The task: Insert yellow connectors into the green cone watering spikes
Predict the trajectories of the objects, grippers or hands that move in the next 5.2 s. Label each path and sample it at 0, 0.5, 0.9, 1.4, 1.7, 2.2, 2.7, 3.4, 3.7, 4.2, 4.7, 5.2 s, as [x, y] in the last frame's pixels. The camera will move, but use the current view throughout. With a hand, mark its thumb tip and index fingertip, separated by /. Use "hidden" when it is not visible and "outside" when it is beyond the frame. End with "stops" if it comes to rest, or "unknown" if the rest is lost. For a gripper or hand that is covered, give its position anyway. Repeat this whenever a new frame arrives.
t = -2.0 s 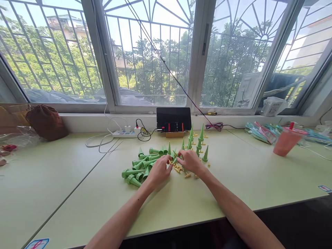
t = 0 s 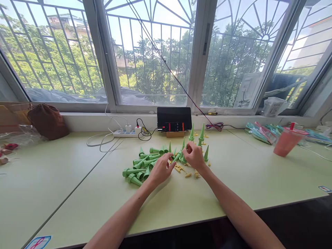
left hand: [176, 162]/[175, 158] [175, 162]/[175, 159] [175, 162]/[175, 160] [175, 162]/[175, 160] [175, 162]/[175, 160] [175, 163]/[175, 160] [175, 163]/[175, 160] [171, 160]/[172, 158] [170, 160]/[171, 158] [164, 156]/[166, 153] stops
right hand: [185, 149]/[188, 152] [186, 150]/[187, 155] [186, 146]/[187, 152] [186, 148]/[188, 153] [186, 148]/[188, 154] [186, 146]/[189, 152] [185, 149]/[186, 154] [176, 160]/[176, 162] [180, 165]/[178, 166] [183, 169]/[177, 165] stops

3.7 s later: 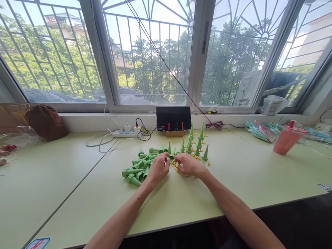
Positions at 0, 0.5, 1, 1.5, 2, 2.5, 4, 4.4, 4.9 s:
green cone watering spike: hidden hidden [164, 151] [163, 152] [164, 152] [166, 148] [172, 153] [169, 149] [169, 149]
left hand: [170, 159]/[171, 158] [164, 156]/[165, 153] [163, 156]/[164, 151] [164, 155]/[163, 152] [162, 157]/[162, 156] [168, 153]/[164, 153] [175, 158]/[174, 156] [171, 155]/[171, 155] [171, 155]/[170, 154]
right hand: [180, 165]/[177, 165] [183, 168]/[177, 165] [182, 168]/[176, 165] [181, 168]/[177, 166] [179, 169]/[175, 167] [179, 169]/[177, 168] [176, 160]/[175, 164] [175, 155]/[176, 157] [175, 154]/[175, 155]

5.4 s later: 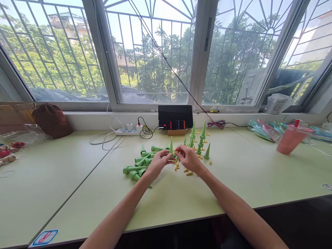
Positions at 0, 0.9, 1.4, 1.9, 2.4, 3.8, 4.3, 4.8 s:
right hand: [176, 153]/[176, 154] [177, 152]/[179, 155] [176, 152]/[179, 156] [177, 153]/[179, 157] [177, 152]/[181, 158] [176, 153]/[175, 153] [176, 152]/[177, 156] [178, 151]/[181, 158]

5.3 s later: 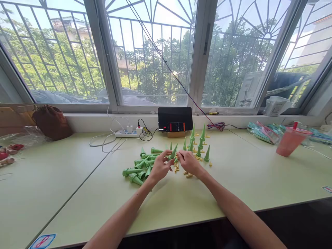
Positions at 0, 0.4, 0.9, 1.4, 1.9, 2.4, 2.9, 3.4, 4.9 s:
left hand: [176, 159]/[174, 155] [174, 155]/[171, 154] [175, 157]/[172, 154] [175, 157]/[173, 153] [175, 156]/[171, 154] [174, 154]/[171, 155] [173, 153]/[171, 157] [174, 155]/[170, 157] [175, 157]/[173, 154]
right hand: [178, 153]/[182, 160] [175, 156]/[178, 159] [177, 156]/[181, 161] [177, 155]/[180, 162] [177, 154]/[179, 161] [175, 156]/[175, 155] [176, 155]/[175, 155] [176, 154]/[177, 158] [177, 153]/[180, 160]

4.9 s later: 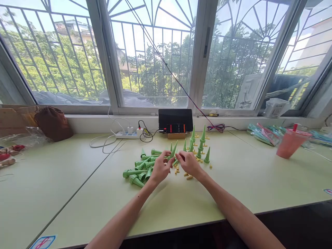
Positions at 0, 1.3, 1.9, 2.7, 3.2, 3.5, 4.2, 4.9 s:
left hand: [176, 158]/[173, 156] [175, 159]/[172, 157] [176, 159]/[173, 156] [174, 156]/[172, 156] [172, 153]/[172, 158] [171, 153]/[171, 158] [172, 153]/[171, 159] [173, 155]/[172, 157]
right hand: [177, 154]/[181, 162] [177, 158]/[181, 163] [177, 157]/[180, 163] [175, 157]/[175, 158] [175, 159]/[172, 156] [175, 158]/[173, 157] [175, 158]/[174, 158] [175, 157]/[176, 162]

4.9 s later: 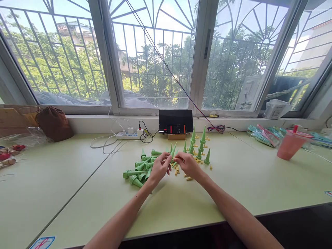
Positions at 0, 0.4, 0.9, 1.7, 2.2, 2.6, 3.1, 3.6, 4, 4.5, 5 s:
green cone watering spike: [173, 152] [174, 152] [174, 153] [175, 153] [173, 155] [172, 155] [172, 156] [174, 160] [174, 159] [174, 161] [175, 163]

